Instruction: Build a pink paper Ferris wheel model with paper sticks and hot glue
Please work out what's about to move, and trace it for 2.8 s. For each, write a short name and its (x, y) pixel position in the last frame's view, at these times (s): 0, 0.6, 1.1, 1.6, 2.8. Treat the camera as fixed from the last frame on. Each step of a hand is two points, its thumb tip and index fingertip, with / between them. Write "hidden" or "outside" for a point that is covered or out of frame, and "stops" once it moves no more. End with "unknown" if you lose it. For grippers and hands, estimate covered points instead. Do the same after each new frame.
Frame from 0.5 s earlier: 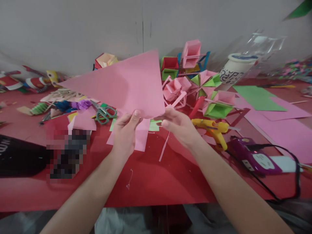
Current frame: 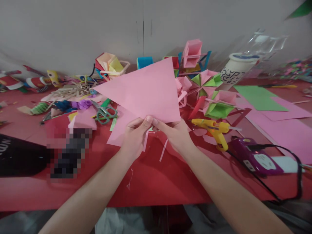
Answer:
pink triangular paper sheet: (149, 91) (146, 91) (146, 94) (146, 96) (156, 101)
left hand: (153, 116)/(154, 125) (151, 115)/(148, 125) (120, 100)/(119, 104) (94, 99)/(97, 99) (141, 111)/(141, 112)
right hand: (152, 121)/(152, 118) (150, 123)/(152, 124) (153, 123)/(155, 125) (152, 125)/(153, 124) (158, 125)/(160, 114)

